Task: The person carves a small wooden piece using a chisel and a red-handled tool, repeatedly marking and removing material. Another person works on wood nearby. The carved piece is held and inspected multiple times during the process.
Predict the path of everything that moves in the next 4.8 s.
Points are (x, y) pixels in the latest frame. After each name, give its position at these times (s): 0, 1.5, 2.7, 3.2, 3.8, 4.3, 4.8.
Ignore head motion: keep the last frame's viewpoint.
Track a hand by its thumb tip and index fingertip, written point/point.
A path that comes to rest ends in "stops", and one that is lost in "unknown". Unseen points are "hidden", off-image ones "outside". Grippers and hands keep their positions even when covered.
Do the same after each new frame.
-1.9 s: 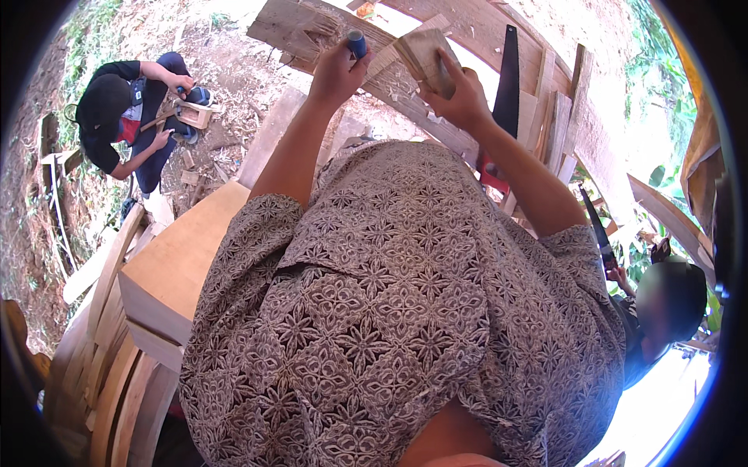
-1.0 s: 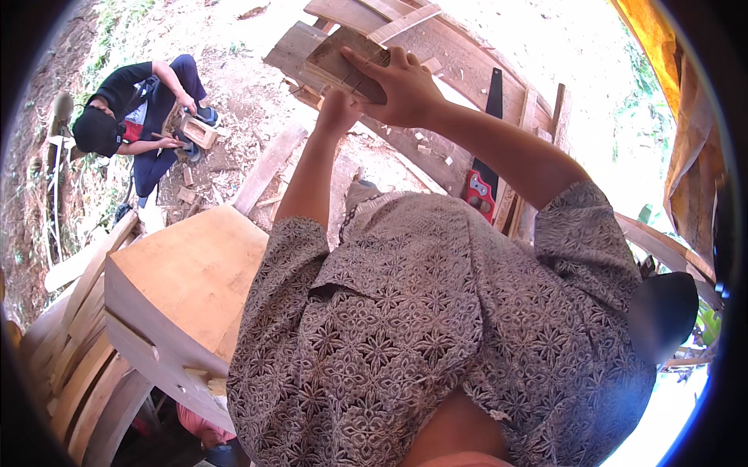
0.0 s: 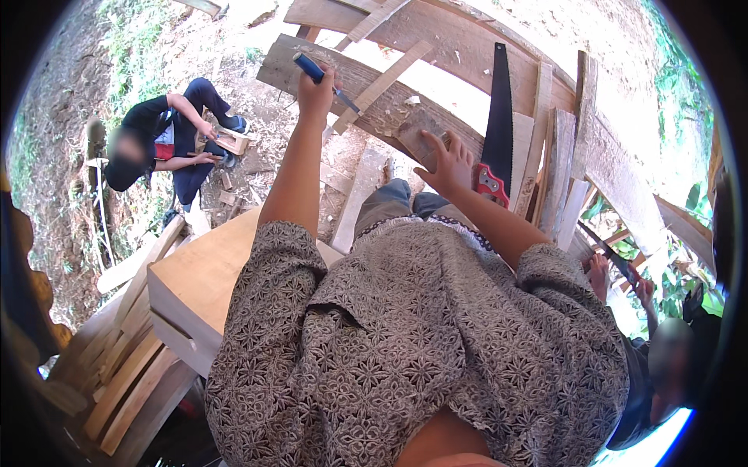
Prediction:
blue-handled chisel: (328, 83) (442, 200) (321, 145) (303, 152) (324, 144) (309, 101) (335, 57)
notched wooden strip: (381, 85) (487, 64) (551, 124) (538, 115) (381, 86) (352, 78) (352, 78)
left hand: (330, 73)/(323, 67) (476, 202)/(481, 194) (367, 121)/(359, 112) (344, 125)/(338, 119) (338, 123)/(336, 126) (316, 96)/(309, 85) (341, 57)/(337, 52)
right hand: (420, 168)/(425, 132) (418, 72)/(404, 66) (491, 86)/(461, 76) (463, 105)/(451, 110) (455, 154)/(454, 163) (440, 144)/(449, 137) (433, 170)/(451, 128)

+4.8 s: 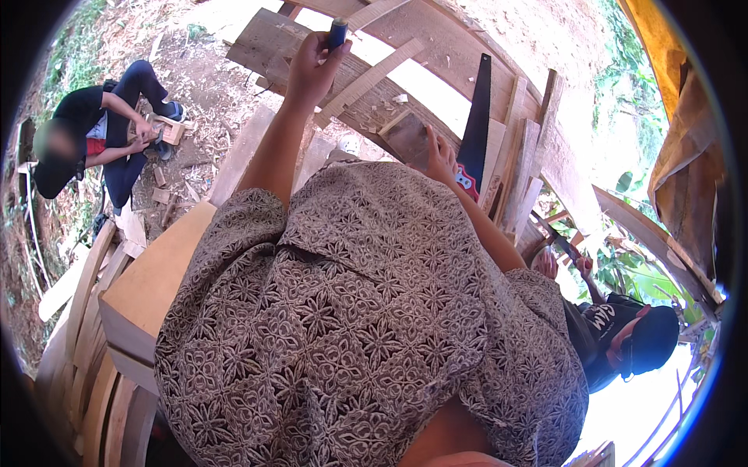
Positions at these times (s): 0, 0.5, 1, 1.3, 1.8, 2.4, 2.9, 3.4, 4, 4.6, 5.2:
blue-handled chisel: (335, 44) (347, 60) (347, 60) (345, 61) (345, 65) (357, 64) (333, 65) (314, 67) (341, 54) (338, 49) (326, 47)
wooden mallet block: (410, 139) (408, 137) (408, 137) (409, 137) (408, 137) (451, 28) (336, 46) (427, 116) (428, 140) (420, 133) (421, 130)
left hand: (344, 46)/(336, 39) (358, 57)/(350, 45) (362, 58)/(349, 45) (361, 59)/(348, 48) (359, 63)/(348, 57) (373, 67)/(363, 60) (365, 68)/(358, 49) (305, 48)/(301, 46) (348, 42)/(340, 35) (347, 41)/(339, 37) (333, 35)/(323, 31)
right hand: (406, 168)/(427, 128) (405, 166)/(425, 128) (406, 166)/(427, 128) (406, 165)/(427, 127) (402, 163)/(426, 124) (426, 38)/outside (335, 79)/(341, 27) (416, 129)/(433, 99) (410, 161)/(429, 131) (395, 157)/(416, 127) (390, 152)/(411, 121)

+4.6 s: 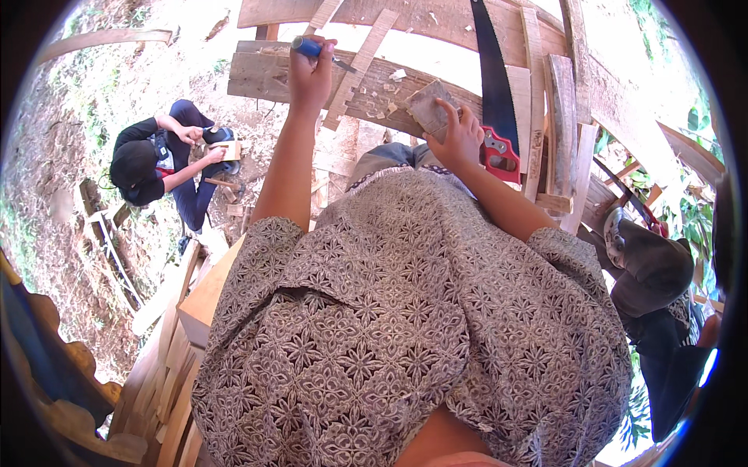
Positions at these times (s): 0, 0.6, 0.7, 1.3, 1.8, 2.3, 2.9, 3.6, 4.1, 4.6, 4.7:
blue-handled chisel: (326, 55) (314, 56) (316, 55) (323, 57) (325, 58) (326, 56) (326, 58) (331, 61) (344, 45) (335, 48) (330, 50)
wooden mallet block: (435, 110) (427, 108) (426, 107) (432, 111) (433, 110) (434, 110) (435, 107) (437, 103) (407, 63) (359, 10) (409, 43)
left hand: (329, 45)/(322, 42) (315, 44)/(306, 43) (316, 42)/(307, 42) (326, 46)/(315, 45) (328, 46)/(317, 46) (331, 47)/(320, 44) (328, 48)/(317, 45) (345, 51)/(329, 49) (360, 40)/(340, 35) (349, 44)/(337, 40) (340, 40)/(326, 39)

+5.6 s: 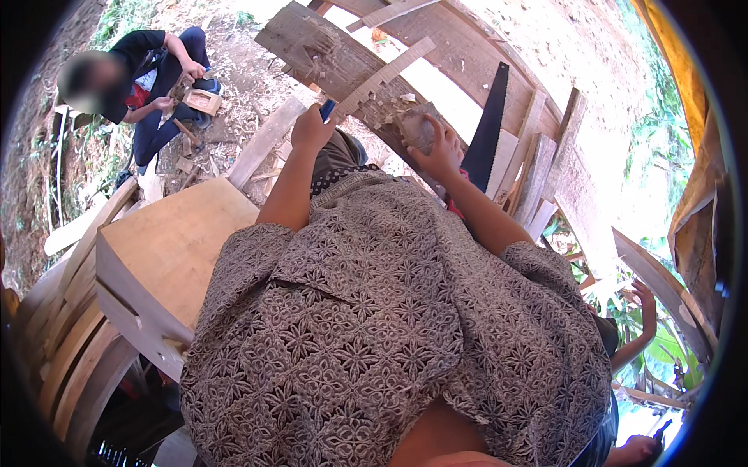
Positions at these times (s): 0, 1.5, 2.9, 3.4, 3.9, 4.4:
blue-handled chisel: (326, 112) (354, 93) (497, 169) (494, 163) (475, 177) (477, 172)
wooden mallet block: (421, 130) (454, 170) stops
notched wooden strip: (382, 77) outside (584, 72) (556, 40) (540, 51) (557, 69)
left hand: (337, 120)/(322, 114) (298, 48)/(302, 47) (395, 137)/(403, 13) (397, 114)/(393, 5) (367, 80)/(376, 21) (377, 75)/(387, 16)
right hand: (410, 150)/(430, 118) (435, 129)/(426, 122) (494, 192)/(484, 139) (502, 180)/(489, 120) (484, 190)/(459, 130) (477, 189)/(453, 134)

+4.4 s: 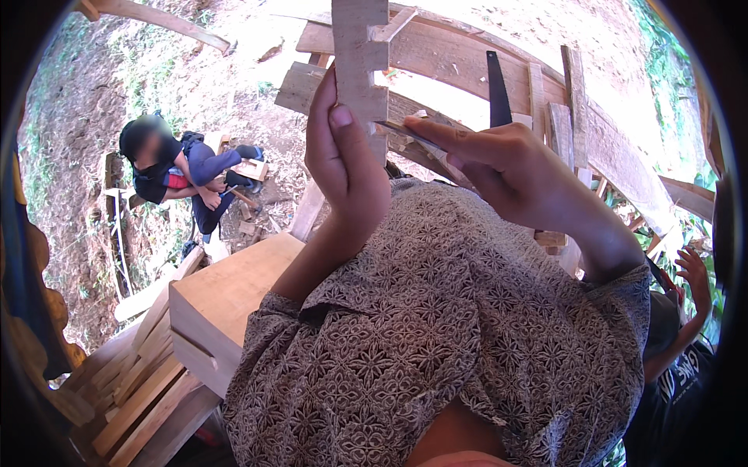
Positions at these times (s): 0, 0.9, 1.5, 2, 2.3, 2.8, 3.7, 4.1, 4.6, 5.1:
blue-handled chisel: (444, 149) (432, 133) (442, 133) (439, 147) (432, 148) (451, 146) (451, 153) (451, 155) (439, 149) (460, 162)
notched wooden strip: (359, 56) (347, 53) (360, 50) (354, 53) (327, 57) (390, 57) (394, 63) (415, 65) (375, 58) (448, 68)
left hand: (338, 108)/(336, 64) (326, 97)/(320, 56) (331, 96)/(337, 54) (328, 109)/(329, 61) (314, 111)/(308, 61) (348, 108)/(360, 60) (349, 109)/(361, 59) (359, 116)/(375, 62) (338, 103)/(351, 52) (372, 116)/(400, 64)
right hand: (455, 164)/(409, 128) (454, 152)/(396, 117) (467, 142)/(401, 113) (464, 167)/(404, 139) (451, 168)/(392, 126) (486, 153)/(418, 136) (480, 162)/(412, 134) (483, 162)/(421, 145) (473, 164)/(408, 131) (496, 167)/(429, 152)

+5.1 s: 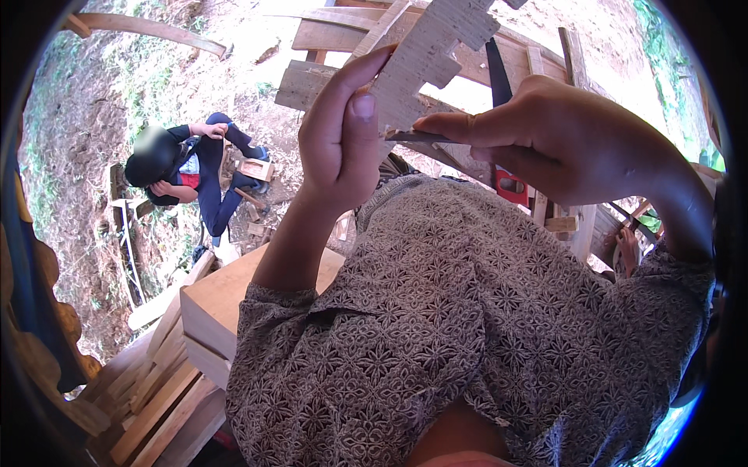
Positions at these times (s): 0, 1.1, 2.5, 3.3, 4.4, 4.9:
blue-handled chisel: (453, 139) (455, 109) (476, 116) (457, 110) (476, 138) (500, 156)
notched wooden strip: (430, 44) (351, 17) (428, 23) (407, 27) (414, 31) (483, 43)
left hand: (358, 97)/(383, 46) (306, 50)/(312, 2) (372, 56)/outside (356, 60)/(378, 16) (381, 89)/(380, 36) (387, 79)/(416, 51)
right hand: (492, 142)/(421, 131) (471, 128)/(413, 80) (500, 132)/(440, 94) (492, 135)/(425, 97) (426, 118)/(418, 123) (455, 124)/(446, 125)

